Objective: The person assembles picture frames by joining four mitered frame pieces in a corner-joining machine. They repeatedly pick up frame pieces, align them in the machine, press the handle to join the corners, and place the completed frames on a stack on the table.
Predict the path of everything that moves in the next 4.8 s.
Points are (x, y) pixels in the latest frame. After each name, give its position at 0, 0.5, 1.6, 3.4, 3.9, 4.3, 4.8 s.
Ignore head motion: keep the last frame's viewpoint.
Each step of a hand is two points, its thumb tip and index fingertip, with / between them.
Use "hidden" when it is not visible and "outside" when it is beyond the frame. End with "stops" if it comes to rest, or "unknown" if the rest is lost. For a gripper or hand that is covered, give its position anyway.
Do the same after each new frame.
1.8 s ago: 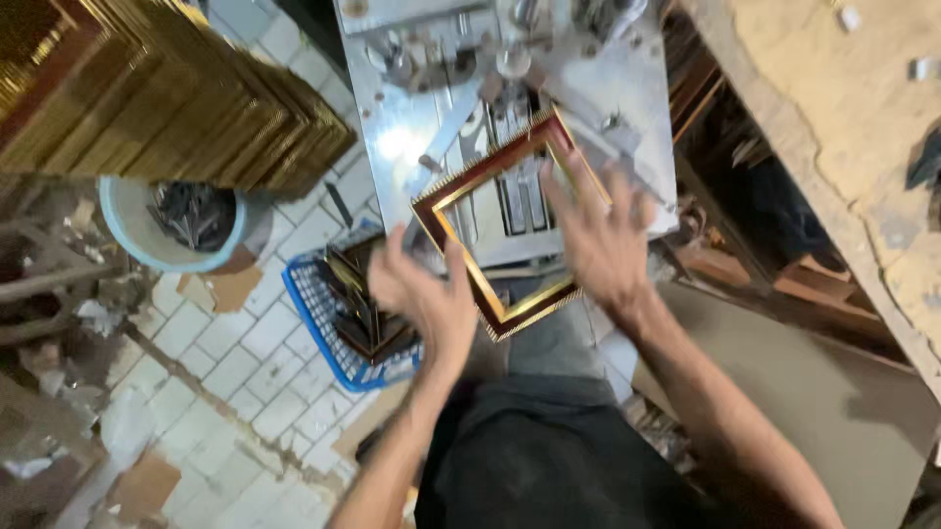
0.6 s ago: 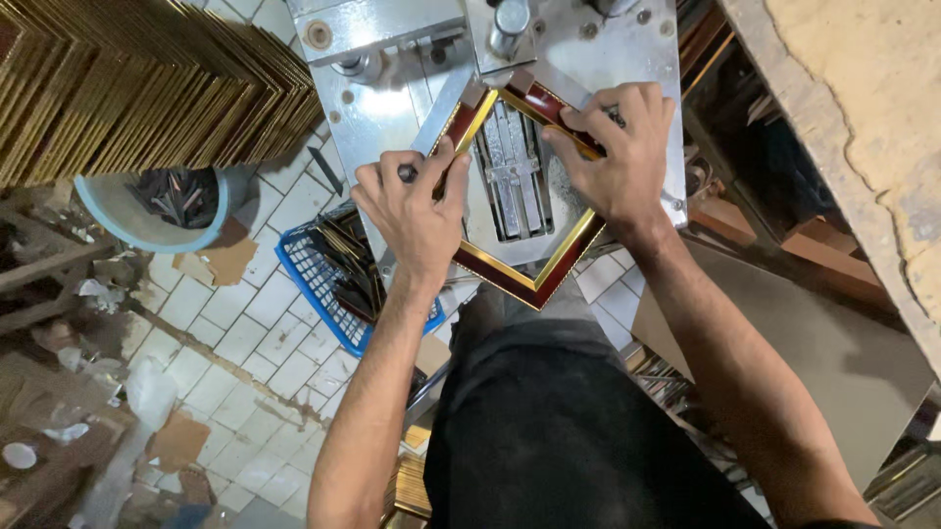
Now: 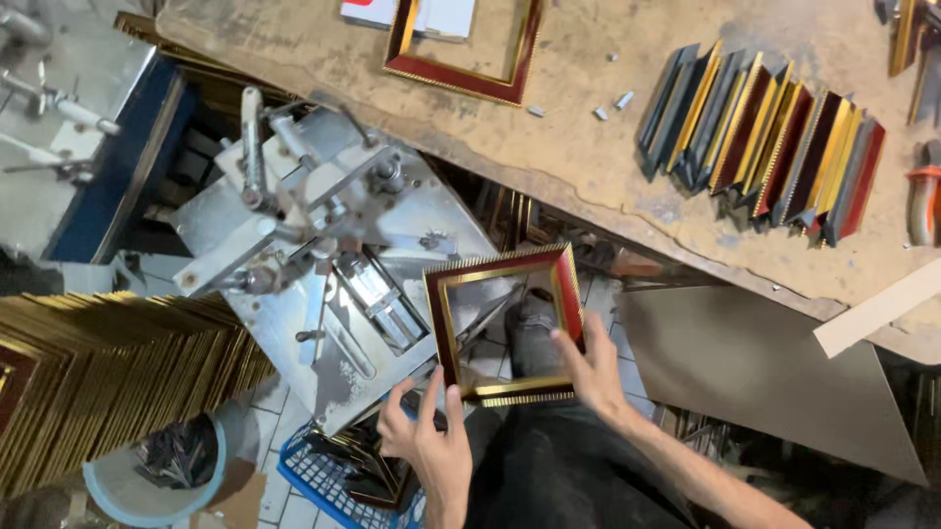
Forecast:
red and gold picture frame: (507, 323) (517, 36) stops
mitered frame piece: hidden (665, 107) (354, 316) (329, 284) (329, 308) stops
mitered frame piece: hidden hidden (463, 279) (382, 252) (401, 255) stops
mitered frame piece: hidden hidden hidden hidden (646, 103) (654, 98) (428, 283)
mitered frame piece: hidden hidden hidden hidden hidden (749, 174) (535, 255)
left hand: (455, 384)/(438, 371) (662, 165)/(637, 143) (368, 349)/(358, 333) (332, 299)/(305, 280) (503, 233)/(500, 223) (651, 128)/(624, 123) (445, 311)/(426, 292)
right hand: (556, 319)/(565, 309) (744, 154)/(712, 127) (500, 287)/(478, 262) (432, 232)/(429, 218) (779, 138)/(737, 116) (799, 149)/(783, 143) (589, 263)/(572, 239)

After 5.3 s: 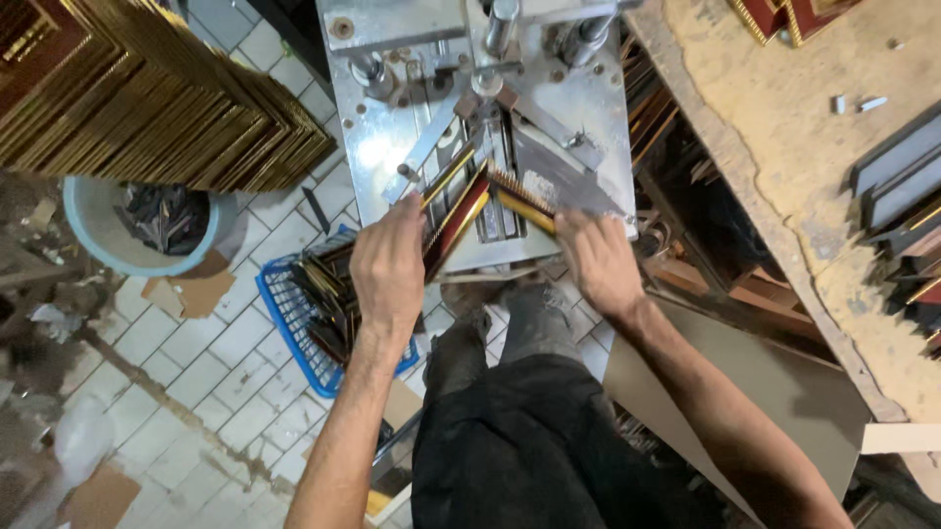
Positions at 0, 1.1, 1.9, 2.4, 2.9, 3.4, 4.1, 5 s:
red and gold picture frame: hidden hidden (500, 218) (501, 220) (508, 263) (521, 250) (500, 215) (911, 34)
mitered frame piece: (441, 179) (449, 155) hidden hidden hidden hidden hidden hidden
mitered frame piece: (537, 203) (532, 150) hidden hidden hidden hidden hidden hidden
left hand: (417, 226)/(411, 203) (451, 180)/(443, 160) (435, 210)/(418, 198) (465, 173)/(448, 166) (457, 342)/(457, 335) (465, 229)/(458, 199) (463, 166)/(451, 164) (670, 245)/(672, 222)
right hand: (560, 235)/(559, 206) (524, 164)/(534, 149) (565, 193)/(571, 167) (531, 169)/(534, 145) (501, 225)/(491, 193) (564, 234)/(581, 214) (544, 175)/(550, 144) (784, 214)/(761, 202)

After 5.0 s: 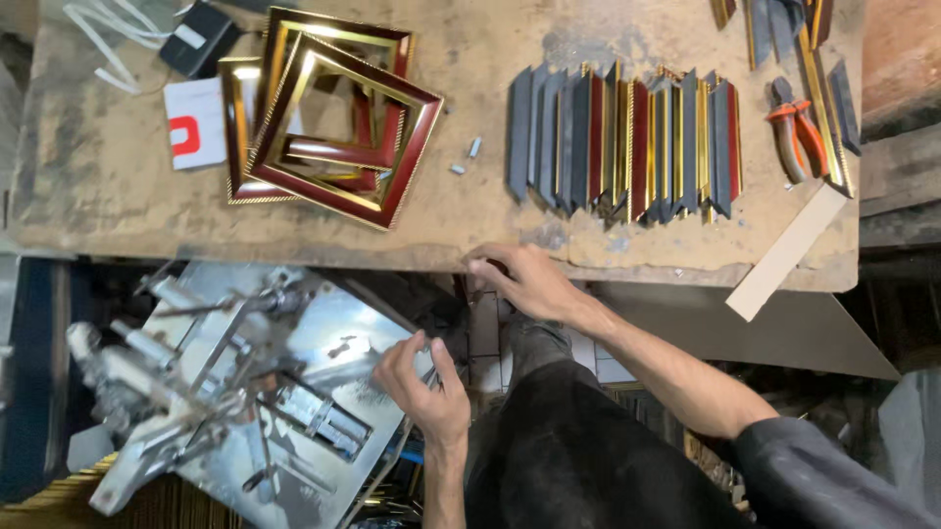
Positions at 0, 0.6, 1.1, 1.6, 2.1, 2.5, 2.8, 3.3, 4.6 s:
mitered frame piece: (519, 135) (513, 136) (283, 457) (266, 424) (264, 423) (270, 420) (278, 424) (330, 499) (330, 499)
mitered frame piece: hidden hidden (367, 364) (323, 356) (319, 358) (315, 363) (306, 375) (343, 398) (343, 398)
mitered frame piece: hidden hidden hidden hidden hidden hidden (524, 140) (524, 140) (284, 437)
left hand: (442, 340)/(419, 336) (502, 194)/(485, 187) (332, 478)/(309, 471) (312, 420)/(287, 415) (307, 421)/(286, 421) (309, 423)/(291, 426) (283, 442)/(273, 439) (514, 220)/(501, 199) (318, 453)/(299, 446)
right hand: (480, 255)/(472, 251) (578, 161)/(560, 159) (422, 355)/(397, 354) (353, 359)/(337, 349) (344, 362)/(330, 350) (339, 369)/(330, 355) (336, 370)/(325, 359) (592, 152)/(568, 150) (411, 394)/(393, 388)

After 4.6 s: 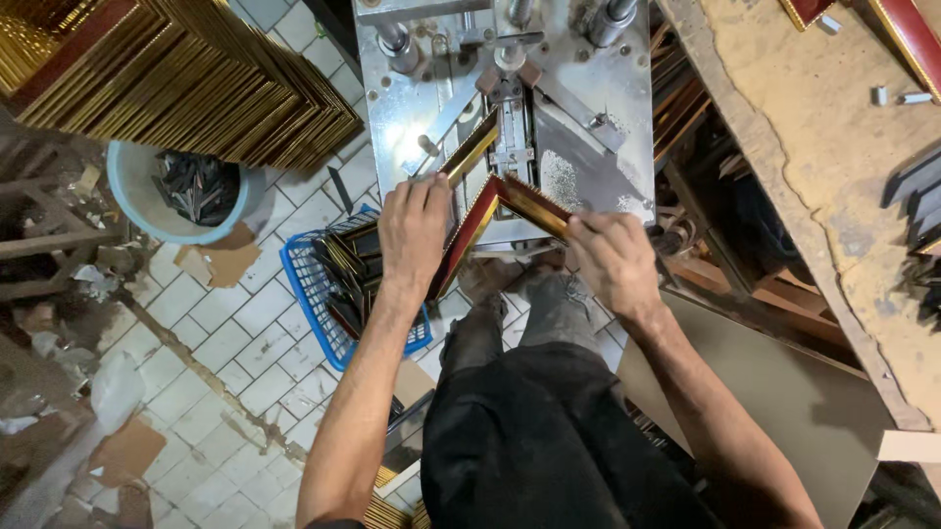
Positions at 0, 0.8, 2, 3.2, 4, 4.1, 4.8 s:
red and gold picture frame: hidden hidden (524, 190) (541, 227) (516, 202) (510, 198) (842, 14)
mitered frame piece: (468, 153) (472, 124) hidden hidden hidden hidden hidden
mitered frame piece: (617, 242) (555, 128) hidden hidden hidden hidden hidden
left hand: (447, 196)/(440, 174) (473, 162)/(465, 140) (473, 160)/(462, 140) (489, 204)/(461, 156) (482, 147)/(469, 139) (478, 157)/(464, 147) (809, 242)/(819, 216)
right hand: (578, 236)/(580, 216) (558, 154)/(562, 132) (567, 157)/(575, 138) (576, 257)/(621, 248) (550, 154)/(566, 137) (555, 151)/(577, 128) (866, 194)/(904, 155)

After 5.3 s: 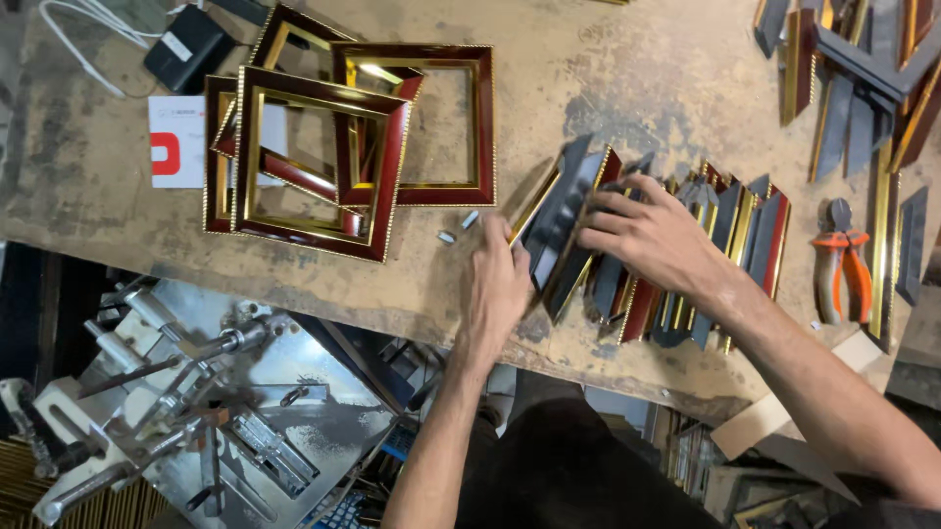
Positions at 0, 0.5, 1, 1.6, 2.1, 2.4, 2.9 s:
mitered frame piece: (541, 198) (227, 495) (203, 459) (206, 461) (239, 450) (225, 475) (225, 475)
mitered frame piece: hidden (294, 426) (278, 395) (266, 401) (280, 416) stops
mitered frame piece: hidden hidden hidden hidden (569, 216) (569, 216) (673, 197)
left hand: (517, 249)/(499, 236) (276, 505)/(254, 494) (264, 449)/(239, 440) (260, 449)/(242, 444) (252, 459)/(241, 454) (438, 319)/(434, 304) (508, 261)/(494, 239)
right hand: (605, 244)/(588, 233) (361, 414)/(332, 408) (316, 394)/(292, 385) (306, 402)/(299, 394) (408, 335)/(380, 324) (586, 209)/(561, 189) (661, 216)/(658, 210)

